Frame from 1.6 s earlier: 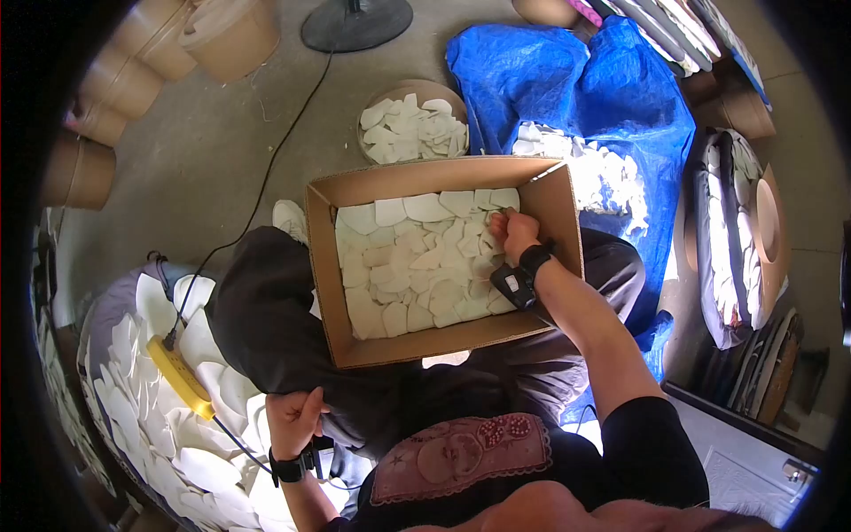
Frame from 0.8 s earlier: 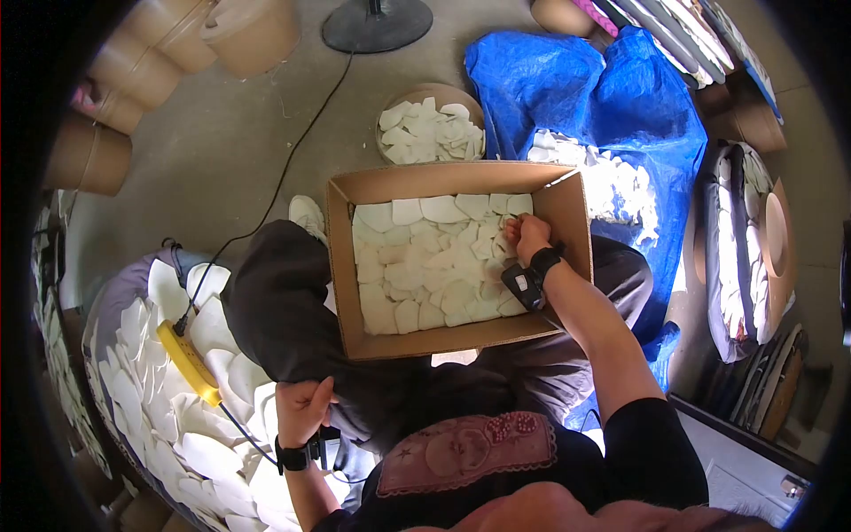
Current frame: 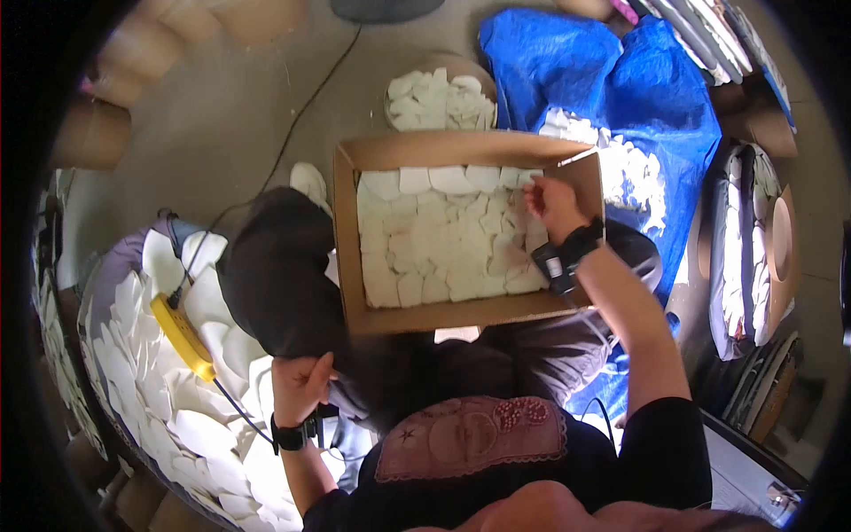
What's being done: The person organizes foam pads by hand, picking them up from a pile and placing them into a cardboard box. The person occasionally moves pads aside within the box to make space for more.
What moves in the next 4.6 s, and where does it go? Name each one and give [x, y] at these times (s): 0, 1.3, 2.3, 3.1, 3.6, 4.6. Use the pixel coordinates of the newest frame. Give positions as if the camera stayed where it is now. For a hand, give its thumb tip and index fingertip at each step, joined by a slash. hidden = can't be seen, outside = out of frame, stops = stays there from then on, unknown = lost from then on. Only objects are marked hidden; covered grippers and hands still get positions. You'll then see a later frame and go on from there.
right hand: [535, 180]/[530, 184] [548, 207]/[535, 203] [545, 200]/[542, 198] [522, 196]/[532, 207] [533, 197]/[542, 203] [507, 224]/[517, 223]

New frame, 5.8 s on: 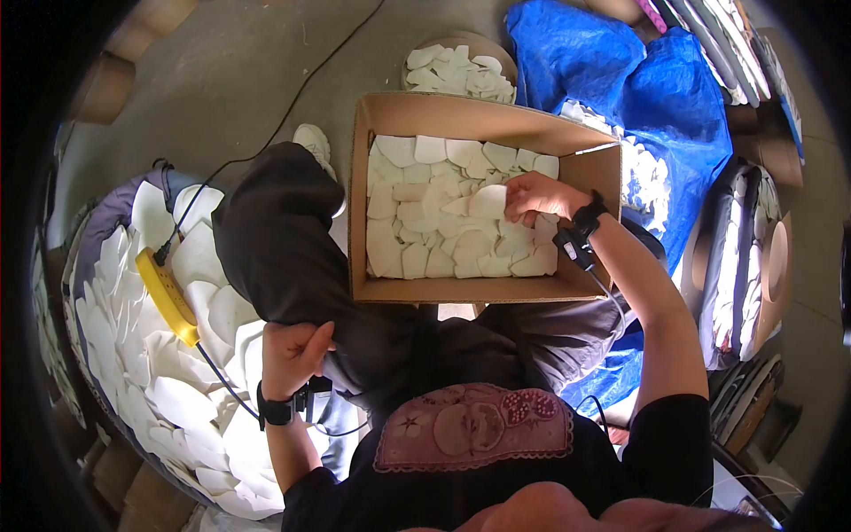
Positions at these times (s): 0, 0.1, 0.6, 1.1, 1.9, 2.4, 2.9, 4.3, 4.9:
left hand: [330, 326]/[326, 353] [330, 325]/[327, 352] [329, 327]/[327, 354] [329, 326]/[327, 353] [329, 327]/[327, 354] [328, 331]/[328, 355] [315, 335]/[319, 363] [357, 334]/[351, 343] [364, 329]/[355, 339]
right hand: [509, 207]/[505, 202] [508, 208]/[507, 208] [526, 206]/[534, 206] [520, 194]/[513, 187] [516, 190]/[516, 187] [521, 172]/[503, 166] [546, 163]/[534, 174] [747, 311]/[739, 310] [540, 176]/[538, 186]

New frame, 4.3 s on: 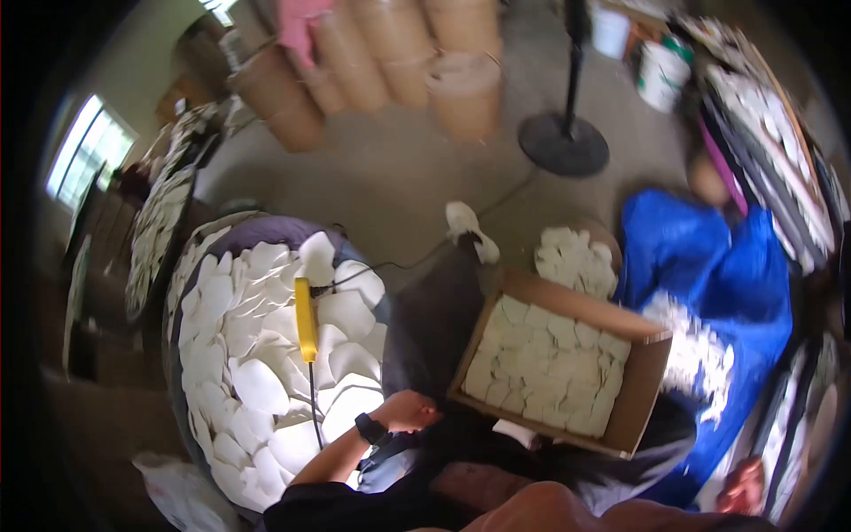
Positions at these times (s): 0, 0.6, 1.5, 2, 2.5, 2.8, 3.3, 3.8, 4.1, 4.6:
right hand: [752, 466]/[745, 467] [594, 347]/[593, 354] [624, 366]/[619, 368] [624, 360]/[620, 364] [619, 363]/[612, 366] [616, 357]/[610, 362] [607, 357]/[606, 352] [618, 354]/[619, 351] [603, 360]/[604, 357] [591, 357]/[596, 360]

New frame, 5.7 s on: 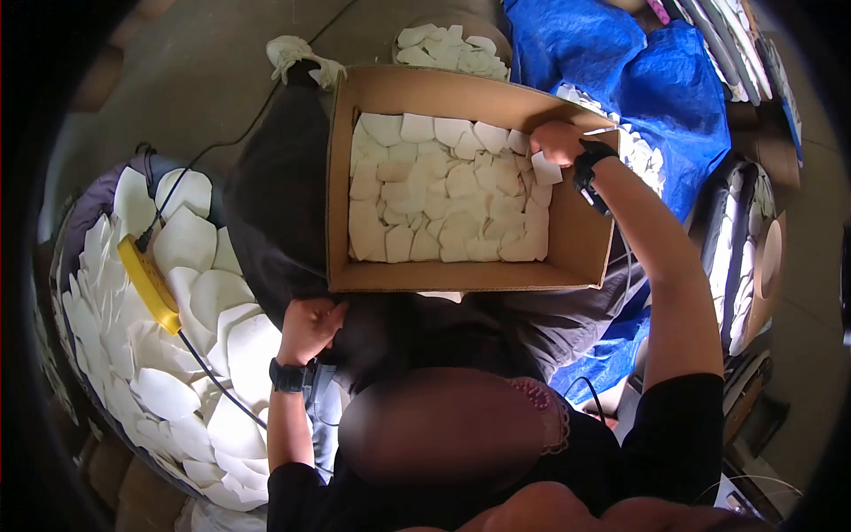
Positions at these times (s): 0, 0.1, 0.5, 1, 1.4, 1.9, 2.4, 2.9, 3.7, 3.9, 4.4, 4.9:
small white squarish foam pad: [547, 168] [546, 170] [542, 176] [539, 194] [539, 194] [539, 194] hidden hidden hidden hidden hidden hidden
right hand: [551, 150]/[534, 149] [547, 150]/[539, 152] [540, 143]/[541, 146] [529, 158]/[526, 158] [536, 178]/[529, 179] [531, 177]/[531, 178] [512, 181]/[516, 164] [527, 178]/[525, 157] [536, 192]/[536, 195] [545, 188]/[549, 195] [544, 171]/[540, 171] [548, 172]/[547, 166]

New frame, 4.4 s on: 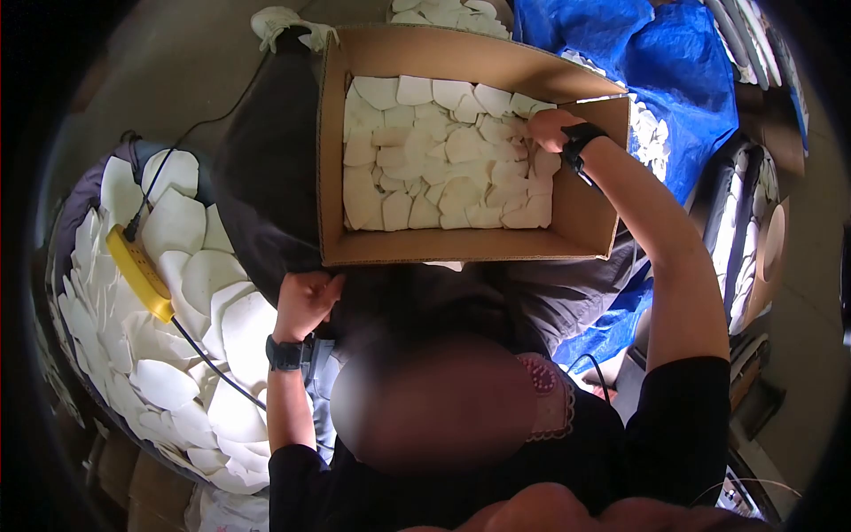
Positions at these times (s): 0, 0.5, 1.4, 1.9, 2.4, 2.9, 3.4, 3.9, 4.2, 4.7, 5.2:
right hand: [549, 137]/[544, 136] [553, 138]/[551, 132] [559, 148]/[532, 154] [542, 120]/[531, 124] [528, 144]/[528, 145] [540, 147]/[536, 145] [547, 146]/[528, 147] [548, 135]/[545, 135] [544, 129]/[541, 130] [552, 146]/[547, 145] [504, 165]/[504, 155]

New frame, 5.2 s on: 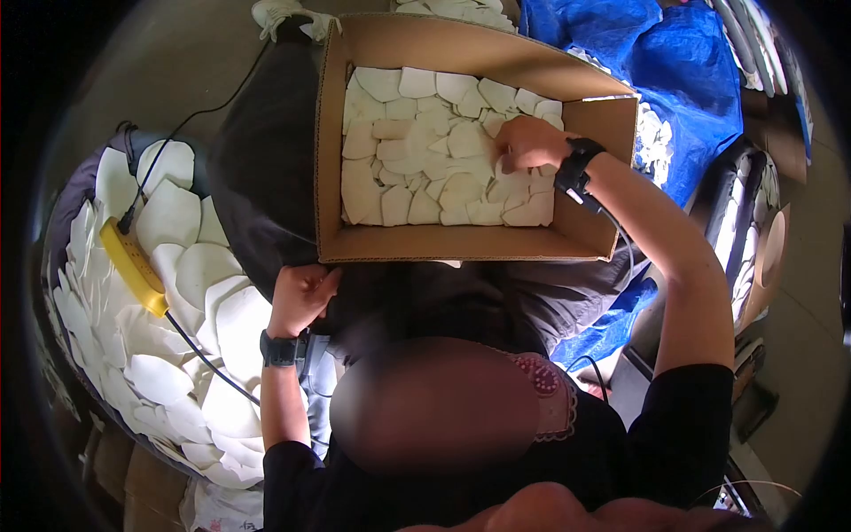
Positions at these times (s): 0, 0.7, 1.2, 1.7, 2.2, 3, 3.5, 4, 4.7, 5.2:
large white petal-shaped foam pad: [467, 140] [467, 140] [467, 140] [467, 140] [467, 140] [463, 143] [465, 122] [476, 146] [526, 206] [526, 218]
right hand: [507, 162]/[507, 151] [544, 157]/[532, 157] [549, 170]/[539, 174] [536, 154]/[533, 154] [541, 158]/[534, 157] [482, 156]/[472, 127] [484, 125]/[479, 113] [496, 136]/[475, 123] [545, 190]/[514, 177] [538, 207]/[529, 201]

